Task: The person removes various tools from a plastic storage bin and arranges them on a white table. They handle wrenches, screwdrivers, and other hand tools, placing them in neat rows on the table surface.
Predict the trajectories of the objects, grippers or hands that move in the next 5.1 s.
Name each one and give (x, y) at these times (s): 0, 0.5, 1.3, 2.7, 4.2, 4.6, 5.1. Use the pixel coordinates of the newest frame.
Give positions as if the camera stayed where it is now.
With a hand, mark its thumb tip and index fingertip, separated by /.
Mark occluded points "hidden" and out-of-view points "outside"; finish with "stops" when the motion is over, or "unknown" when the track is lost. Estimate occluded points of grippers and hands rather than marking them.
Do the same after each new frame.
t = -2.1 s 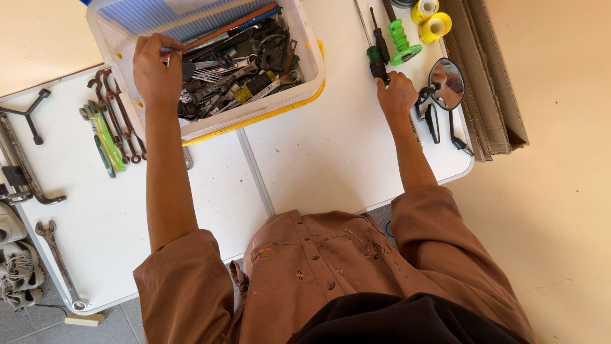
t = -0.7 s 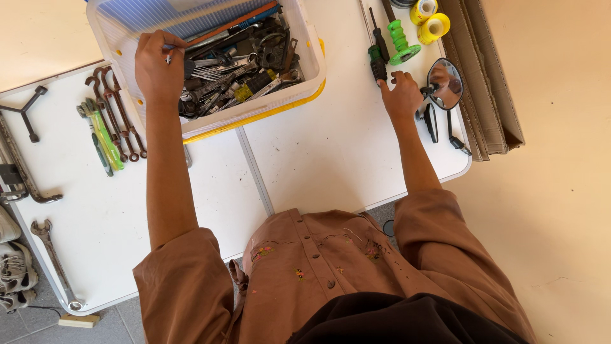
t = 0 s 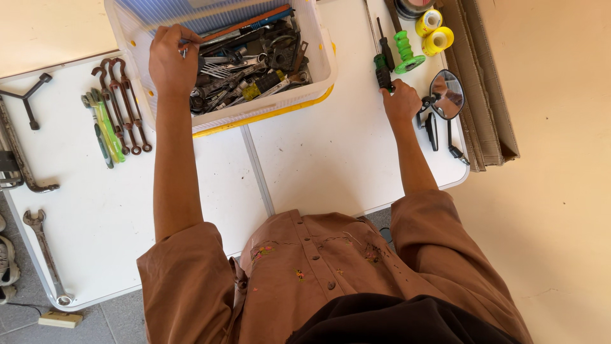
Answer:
green-handled screwdriver: (379, 59) (364, 56) stops
yellow and black screwdriver: (251, 92) (251, 92) (251, 92) (251, 92) (204, 26) (197, 25) (196, 25)
left hand: (194, 45)/(198, 42) (199, 46)/(202, 43) (208, 60)/(208, 52) (220, 63)/(220, 54) (204, 34)/(192, 28) (198, 31)/(190, 28) (196, 30)/(189, 30)
right hand: (381, 91)/(393, 88) (384, 90)/(398, 83) (287, 75)/(272, 48) (278, 92)/(269, 80) (247, 20)/(249, 32) (285, 104)/(283, 93) (281, 95)/(278, 87)

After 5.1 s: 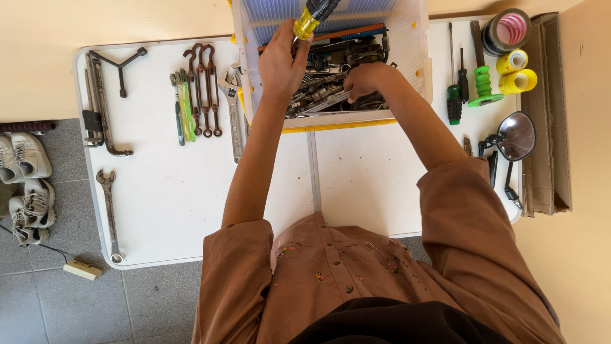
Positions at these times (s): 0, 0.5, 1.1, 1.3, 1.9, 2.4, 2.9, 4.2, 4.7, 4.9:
yellow and black screwdriver: (305, 26) (300, 22) (258, 21) (255, 18) (282, 45) (294, 122) (281, 149) (451, 81) (433, 78) (427, 83)
long offset double ring wrench: (325, 102) (325, 85) (313, 39) (322, 19) (363, 59) (283, 83) (264, 125) (275, 171) (267, 178) (273, 177)
left hand: (309, 33)/(300, 30) (304, 32)/(293, 21) (269, 26)/(264, 24) (267, 25)/(265, 24) (296, 51)/(291, 48) (307, 130)/(316, 106) (300, 153)/(292, 138) (281, 167)/(299, 182) (271, 173)/(291, 186) (278, 172)/(295, 187)
right hand: (352, 105)/(350, 95) (348, 84)/(352, 75) (354, 45)/(358, 38) (360, 29)/(364, 33) (396, 95)/(390, 110) (317, 132)/(315, 132) (297, 181)/(300, 143) (458, 88)/(471, 81) (425, 103)/(433, 93) (417, 110)/(423, 100)

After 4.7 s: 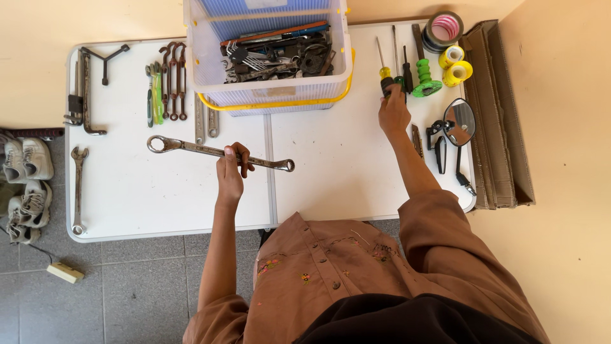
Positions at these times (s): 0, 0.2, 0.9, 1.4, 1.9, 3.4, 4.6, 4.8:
long offset double ring wrench: (221, 153) (227, 152) (231, 156) stops
left hand: (223, 146)/(247, 164) (230, 145)/(251, 165) (234, 148)/(255, 167) (232, 152)/(253, 170) (235, 151)/(256, 170) (241, 152)/(260, 171) (243, 152)/(252, 169) (241, 151)/(251, 166)
right hand: (383, 98)/(389, 89) (379, 109)/(383, 98) (379, 95)/(392, 83) (381, 93)/(395, 82) (383, 95)/(398, 85) (379, 96)/(389, 85) (321, 130)/(323, 124) (264, 174)/(266, 158)

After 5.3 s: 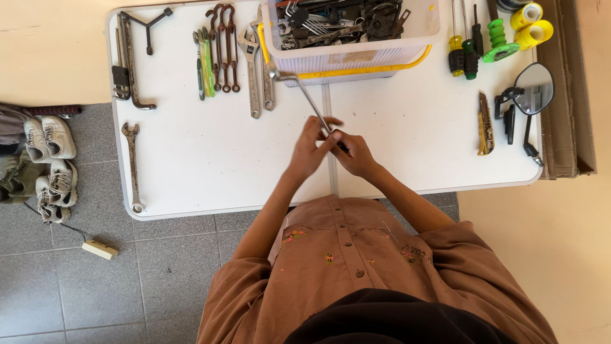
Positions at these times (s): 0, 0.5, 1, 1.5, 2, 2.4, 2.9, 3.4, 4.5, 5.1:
long offset double ring wrench: (313, 107) (228, 101) (289, 95) (469, 77) (440, 37) (429, 30) (421, 24) (417, 23) (424, 68) (424, 68)
left hand: (339, 133)/(339, 123) (249, 126)/(258, 129) (302, 131)/(305, 124) (357, 126)/(360, 118) (355, 125)/(357, 116) (374, 123)/(375, 116) (400, 118)/(401, 111) (410, 116)/(411, 109) (346, 37)/(347, 36) outside
right hand: (328, 144)/(330, 146) (286, 165)/(278, 150) (303, 152)/(300, 143) (436, 119)/(434, 119) (432, 72)/(437, 70) (418, 63)/(424, 62) (409, 70)/(415, 66) (406, 71)/(411, 58) (489, 3)/outside (363, 56)/(351, 24)

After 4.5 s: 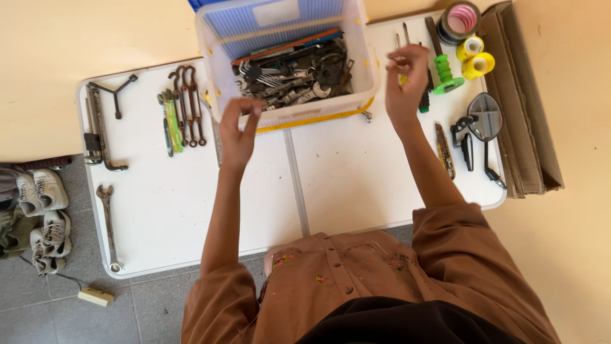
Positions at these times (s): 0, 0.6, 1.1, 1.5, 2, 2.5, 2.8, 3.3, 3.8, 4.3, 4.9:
steel combination wrench: (298, 99) (298, 99) (298, 99) (286, 82) (279, 73) (273, 86) (240, 88) (212, 163) (151, 225) (141, 237) (138, 234)
left hand: (258, 108)/(259, 107) (236, 56)/(233, 47) (241, 55)/(240, 49) (241, 56)/(241, 50) (240, 55)/(238, 46) (225, 67)/(175, 67) (255, 98)/(236, 72) (223, 183)/(204, 155) (168, 244)/(151, 225) (152, 255)/(139, 245) (155, 255)/(133, 246)
right hand: (393, 62)/(397, 53) (306, 101)/(292, 73) (315, 88)/(301, 77) (309, 75)/(302, 69) (311, 68)/(310, 61) (313, 102)/(305, 94) (288, 122)/(273, 108) (245, 206)/(238, 200) (177, 253)/(177, 246) (173, 243)/(176, 235) (162, 241)/(147, 231)

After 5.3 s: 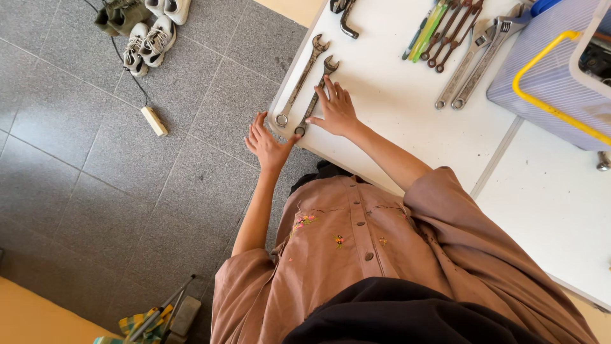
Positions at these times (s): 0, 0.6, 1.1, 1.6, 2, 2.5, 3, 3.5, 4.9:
steel combination wrench: (316, 96) (313, 91) (313, 90) (311, 91) (311, 91) (311, 92) (311, 92) (312, 90) (403, 80)
left hand: (301, 136)/(263, 114) (294, 130)/(274, 113) (294, 129)/(274, 114) (290, 126)/(275, 115) (290, 127)/(276, 115) (294, 131)/(270, 115) (294, 131)/(275, 116) (292, 129)/(271, 115) outside
right hand: (308, 123)/(318, 85) (300, 118)/(317, 79) (300, 118)/(316, 79) (299, 117)/(316, 79) (300, 118)/(316, 79) (301, 119)/(310, 86) (301, 119)/(310, 87) (301, 117)/(315, 80) (590, 129)/(593, 115)

